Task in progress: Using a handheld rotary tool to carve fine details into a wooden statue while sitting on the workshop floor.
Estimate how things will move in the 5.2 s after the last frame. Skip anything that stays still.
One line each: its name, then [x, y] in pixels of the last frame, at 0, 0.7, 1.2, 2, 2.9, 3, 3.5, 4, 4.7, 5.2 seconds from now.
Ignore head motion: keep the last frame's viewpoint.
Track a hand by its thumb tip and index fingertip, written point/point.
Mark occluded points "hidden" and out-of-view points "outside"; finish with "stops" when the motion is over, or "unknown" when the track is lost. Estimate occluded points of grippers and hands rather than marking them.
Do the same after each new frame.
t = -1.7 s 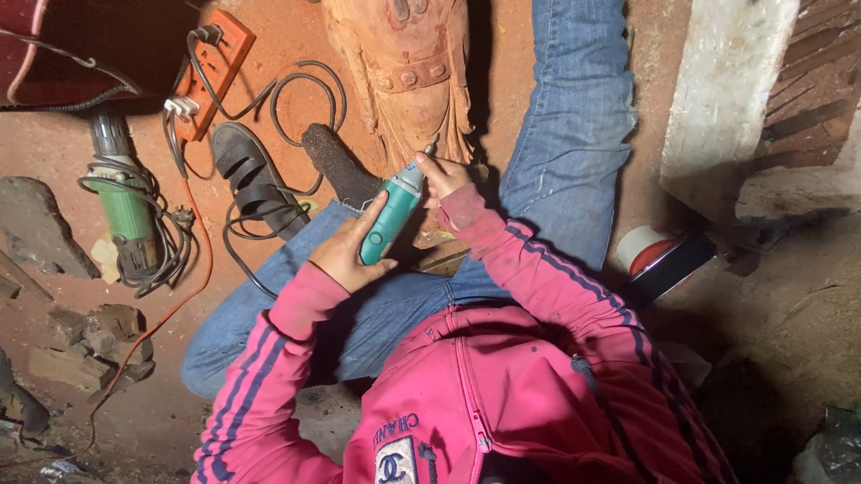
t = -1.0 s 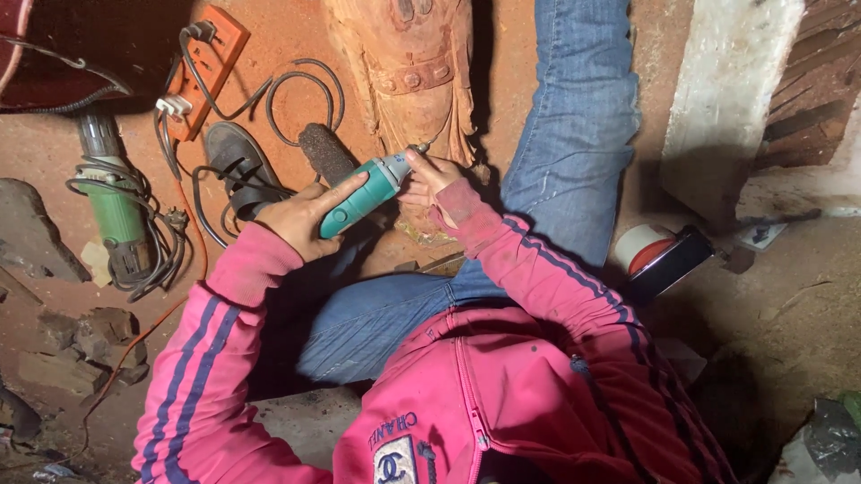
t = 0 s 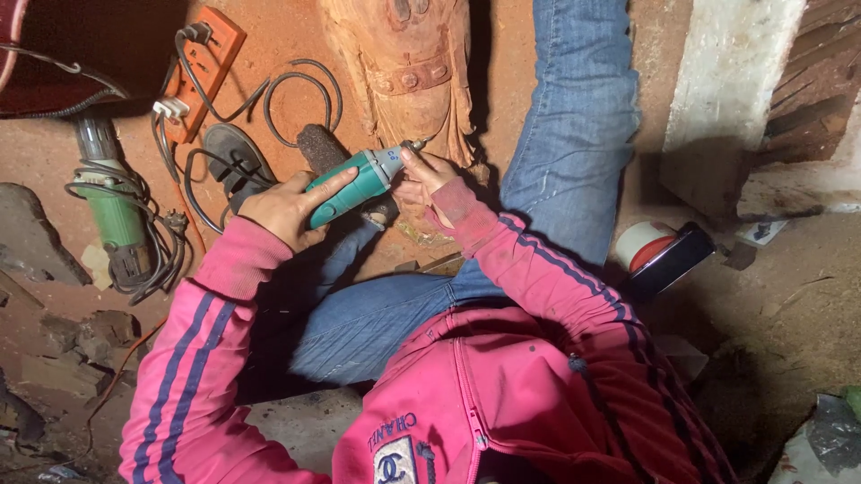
teal rotary carving tool: [354, 187] [347, 189] [355, 191] [372, 198] [388, 204] [388, 202] [396, 201] [418, 216] [414, 220] [410, 231]
left hand: [321, 230]/[347, 171] [315, 232]/[343, 173] [324, 236]/[350, 176] [349, 247]/[362, 185] [379, 256]/[381, 190] [380, 255]/[381, 190] [389, 256]/[390, 190] [441, 266]/[398, 193] [435, 266]/[388, 200] [439, 276]/[401, 200]
right hand: [396, 145]/[397, 145] [392, 151]/[394, 150] [401, 155]/[396, 161] [409, 146]/[427, 172] [420, 152]/[422, 173] [418, 149]/[417, 168] [423, 149]/[416, 159] [420, 149]/[416, 155] [421, 157]/[411, 168] [415, 156]/[410, 166]

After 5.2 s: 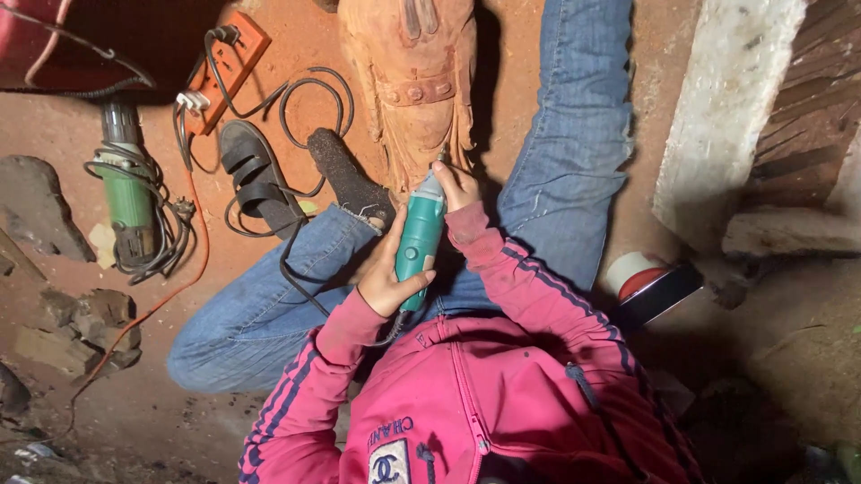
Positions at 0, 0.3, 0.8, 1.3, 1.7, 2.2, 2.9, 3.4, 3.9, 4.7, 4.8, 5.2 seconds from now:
teal rotary carving tool: [420, 235] [416, 227] [376, 220] [365, 213] [376, 207] [372, 210] [364, 209] [364, 207] [356, 200] [377, 205] [383, 208] [397, 211]
left hand: [444, 281]/[414, 205] [436, 275]/[408, 195] [373, 270]/[378, 190] [360, 261]/[369, 180] [373, 257]/[373, 180] [375, 258]/[377, 178] [351, 261]/[361, 182] [348, 258]/[358, 183] [334, 254]/[351, 178] [358, 256]/[370, 180] [370, 256]/[376, 181] [395, 257]/[386, 183]
right hand: [431, 163]/[425, 174] [434, 162]/[426, 173] [412, 163]/[407, 189] [409, 166]/[406, 185] [417, 163]/[414, 186] [414, 161]/[414, 187] [408, 168]/[406, 189] [408, 168]/[406, 192] [403, 155]/[400, 174] [421, 162]/[420, 186] [423, 165]/[416, 184] [429, 160]/[417, 176]

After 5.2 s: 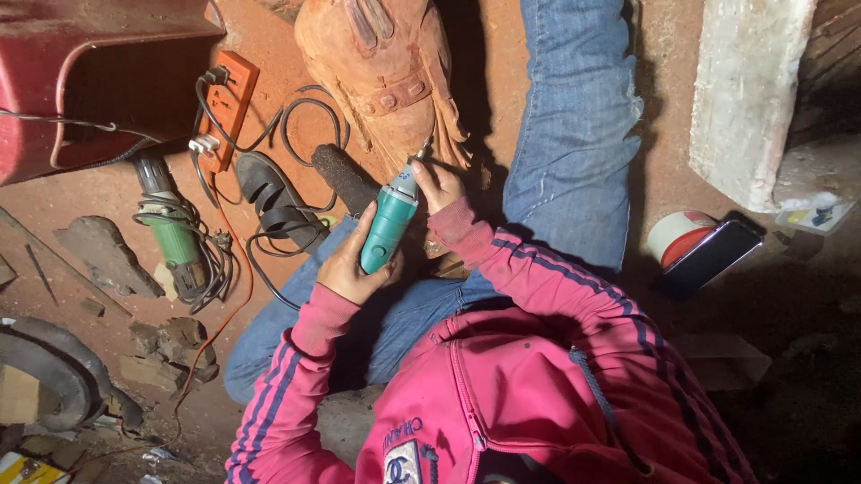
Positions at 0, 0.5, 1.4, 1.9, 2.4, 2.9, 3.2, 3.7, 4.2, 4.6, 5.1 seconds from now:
teal rotary carving tool: [391, 222] [399, 222] [446, 207] [449, 205] [446, 205] [453, 203] stops
left hand: [397, 268]/[373, 199] [410, 269]/[379, 205] [476, 246]/[419, 198] [477, 244]/[419, 194] [481, 239]/[419, 200] [485, 235]/[422, 192] [488, 237]/[425, 191] [487, 235]/[422, 195] [487, 235]/[422, 194] [489, 231]/[425, 188] [489, 232]/[425, 187]
right hand: [413, 165]/[408, 180] [416, 163]/[412, 181] [435, 138]/[438, 150] [436, 133]/[439, 148] [425, 139]/[429, 149] [433, 130]/[435, 140] [435, 131]/[435, 137] [428, 135]/[432, 145] stops

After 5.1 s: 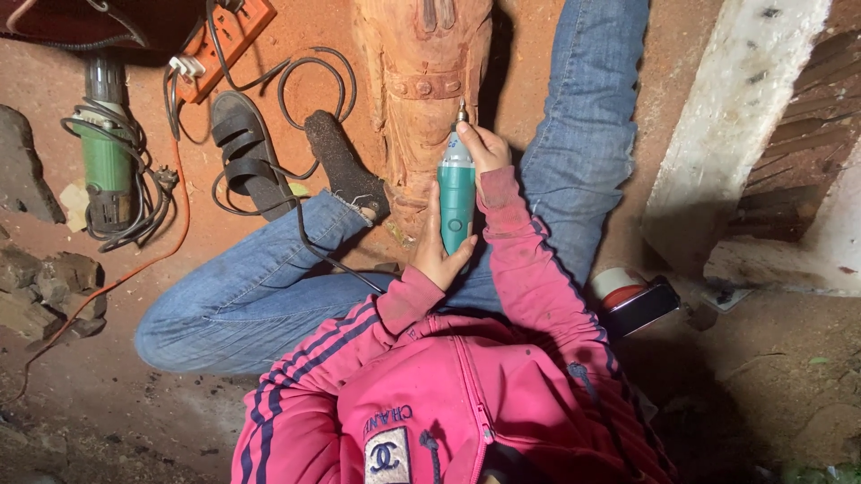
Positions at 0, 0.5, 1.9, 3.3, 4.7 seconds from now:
teal rotary carving tool: [456, 199] [459, 202] [458, 206] [462, 217] [467, 230]
left hand: [480, 237]/[435, 176] [481, 241]/[437, 182] [484, 243]/[436, 184] [490, 249]/[443, 187] [494, 257]/[442, 201]
right hand: [456, 126]/[449, 135] [455, 130]/[451, 145] [463, 137]/[460, 159] [464, 144]/[465, 169] [462, 160]/[464, 178]

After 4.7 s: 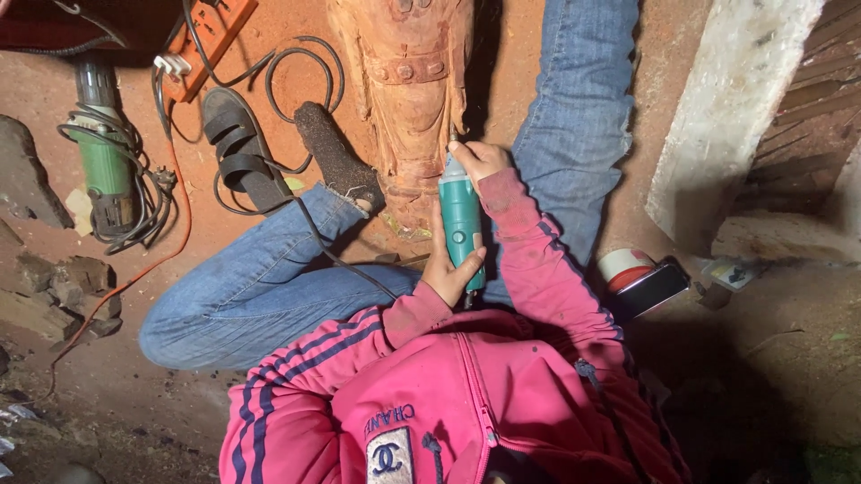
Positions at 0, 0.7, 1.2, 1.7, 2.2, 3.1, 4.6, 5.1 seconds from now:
teal rotary carving tool: [461, 221] [472, 212] [473, 217] [480, 220] [490, 222] [492, 218] [511, 207] [517, 195]
left hand: [490, 248]/[434, 192] [498, 240]/[442, 187] [497, 243]/[439, 194] [511, 246]/[447, 200] [523, 247]/[461, 201] [520, 242]/[466, 204] [538, 223]/[517, 213] [562, 212]/[545, 202]
right hand: [453, 147]/[457, 166] [464, 138]/[469, 154] [458, 143]/[469, 166] [462, 149]/[473, 171] [462, 151]/[471, 154] [465, 147]/[471, 165] [469, 145]/[486, 158] [479, 150]/[492, 160]

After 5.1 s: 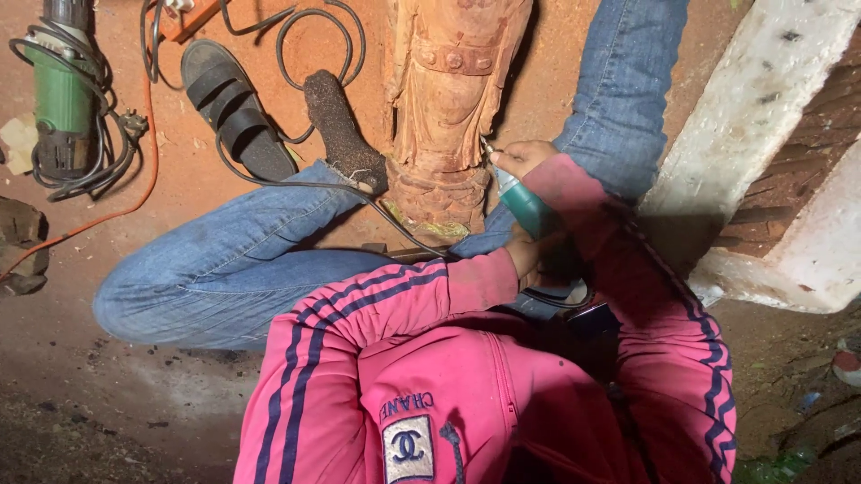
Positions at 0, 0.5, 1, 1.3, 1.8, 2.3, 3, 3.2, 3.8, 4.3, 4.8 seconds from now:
teal rotary carving tool: [523, 207] [530, 201] [528, 204] [520, 221] [517, 221] [516, 221] [517, 229] [505, 222] [485, 220] [487, 212] [491, 208]
left hand: [566, 230]/[546, 218] [564, 230]/[544, 221] [569, 231]/[532, 221] [541, 247]/[517, 222] [538, 245]/[517, 232] [529, 248]/[511, 235] [536, 253]/[509, 235] [525, 249]/[495, 218] [499, 246]/[480, 224] [504, 240]/[484, 214] [506, 241]/[483, 209]
right hand: [495, 157]/[504, 169] [498, 152]/[505, 163] [499, 152]/[508, 165] [500, 147]/[510, 167] [494, 147]/[504, 168] [489, 149]/[504, 174] [489, 157]/[504, 181] [488, 149]/[500, 174] [485, 143]/[495, 173] [488, 134]/[495, 159] [493, 133]/[504, 153]

